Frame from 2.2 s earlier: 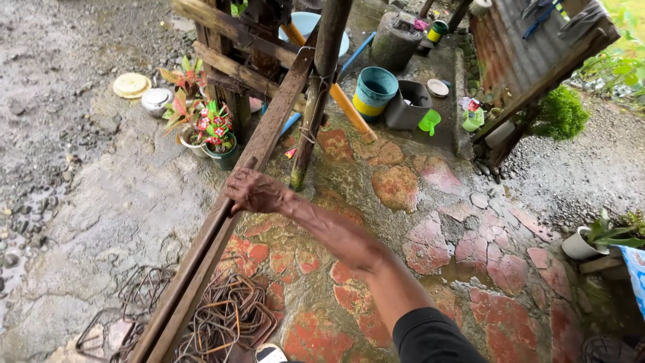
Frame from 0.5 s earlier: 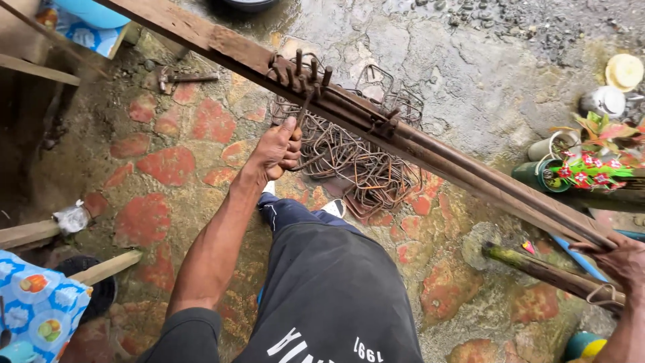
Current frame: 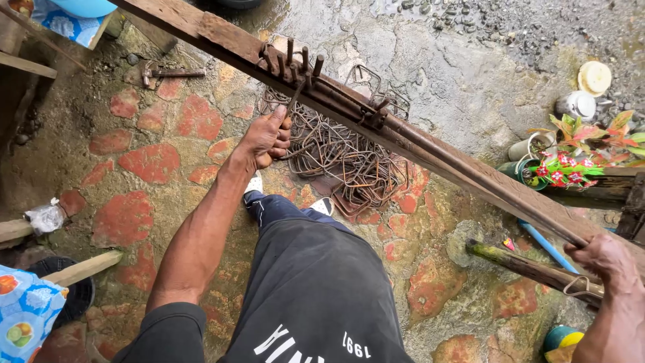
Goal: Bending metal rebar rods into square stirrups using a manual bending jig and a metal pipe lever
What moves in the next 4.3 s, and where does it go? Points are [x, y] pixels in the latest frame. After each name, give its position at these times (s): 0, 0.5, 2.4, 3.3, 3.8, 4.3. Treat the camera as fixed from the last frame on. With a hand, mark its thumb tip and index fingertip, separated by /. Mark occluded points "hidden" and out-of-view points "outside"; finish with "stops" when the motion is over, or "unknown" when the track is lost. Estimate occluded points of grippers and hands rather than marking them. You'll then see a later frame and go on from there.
rusty metal pipe lever: [491, 182] [490, 177] hidden [303, 263] [308, 261] [319, 247]
left hand: [286, 105]/[285, 125] [285, 104]/[285, 124] [274, 104]/[278, 125] [283, 111]/[280, 131] [278, 114]/[272, 136] [282, 119]/[283, 139]

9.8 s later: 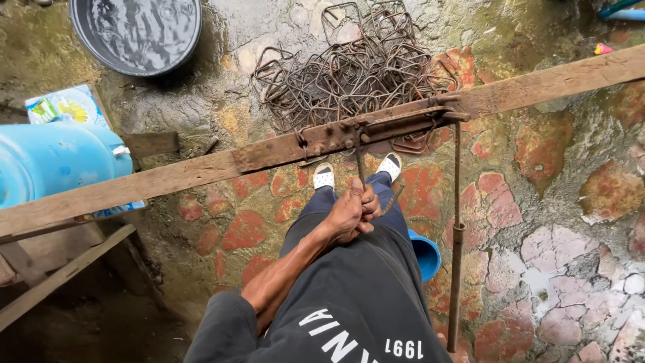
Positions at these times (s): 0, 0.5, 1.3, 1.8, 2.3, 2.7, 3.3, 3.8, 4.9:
rusty metal pipe lever: hidden [430, 283] [437, 289] [437, 288] [449, 243] [451, 230] [456, 256] [473, 246] [462, 223]
bent rebar rod: [363, 129] [354, 132] [357, 143] [359, 136] [365, 137] [359, 133] [360, 135] [360, 138] [359, 125]
left hand: [353, 175]/[365, 199] [348, 174]/[361, 197] [352, 171]/[356, 202] [358, 174]/[355, 202] [358, 177]/[369, 182] [353, 179]/[371, 180] [363, 197]/[371, 186] [364, 199]/[373, 189] [355, 157]/[362, 153]

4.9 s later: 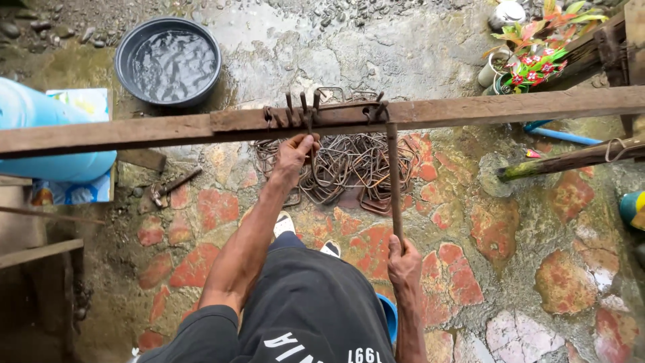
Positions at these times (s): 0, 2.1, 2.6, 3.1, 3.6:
rusty metal pipe lever: [396, 210] [460, 193] [478, 197] [497, 202] [519, 157]
bent rebar rod: [314, 111] [322, 124] [325, 108] [361, 88] [469, 101]
left hand: [310, 138]/[316, 137] [321, 140]/[332, 141] [326, 122]/[336, 117] [372, 109]/[385, 102] [476, 155]/[488, 147]
right hand: [391, 236]/[389, 254] [462, 271]/[480, 231] unknown

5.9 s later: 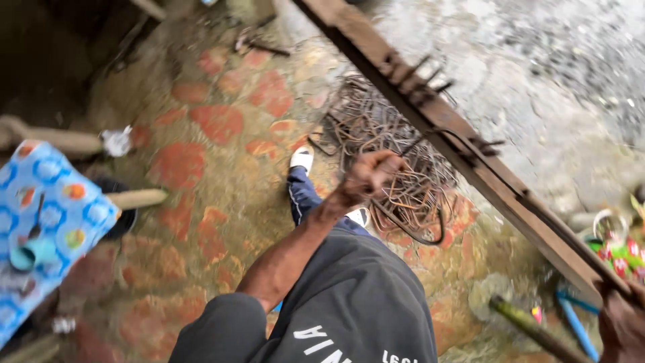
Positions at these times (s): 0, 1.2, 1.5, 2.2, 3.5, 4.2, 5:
rusty metal pipe lever: hidden [584, 248] [582, 249] [571, 247] [571, 247] [571, 247] [550, 237]
bent rebar rod: [431, 133] [420, 100] [422, 99] [429, 99] [406, 163] [422, 98] [415, 96]
left hand: [400, 161]/[406, 171] [388, 126]/[390, 139] [391, 124]/[391, 138] [394, 119]/[384, 138] [380, 116]/[370, 115] [385, 116]/[383, 129] [381, 120]/[378, 137]

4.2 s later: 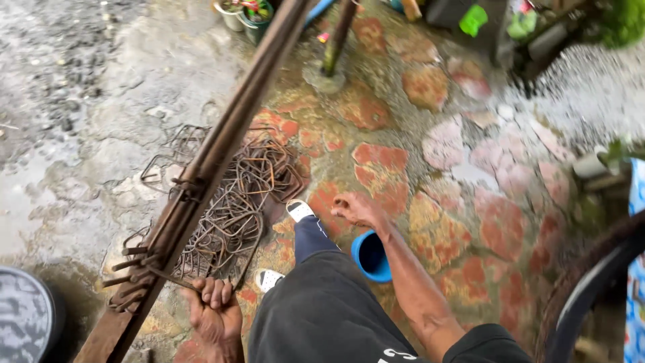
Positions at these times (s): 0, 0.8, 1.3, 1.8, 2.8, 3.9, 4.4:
rusty metal pipe lever: [247, 86] [248, 85] [261, 74] [264, 73] [254, 72] stops
right hand: [332, 208]/[332, 203] [284, 47]/[269, 13] [304, 11]/[299, 20] [301, 16]/outside [296, 11]/[314, 0] outside outside

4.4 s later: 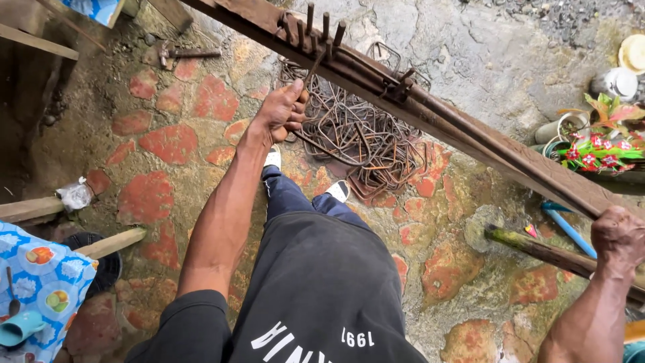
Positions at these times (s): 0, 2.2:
rusty metal pipe lever: [509, 155] [479, 214]
right hand: [617, 212]/[609, 224] [509, 334]/[501, 333]

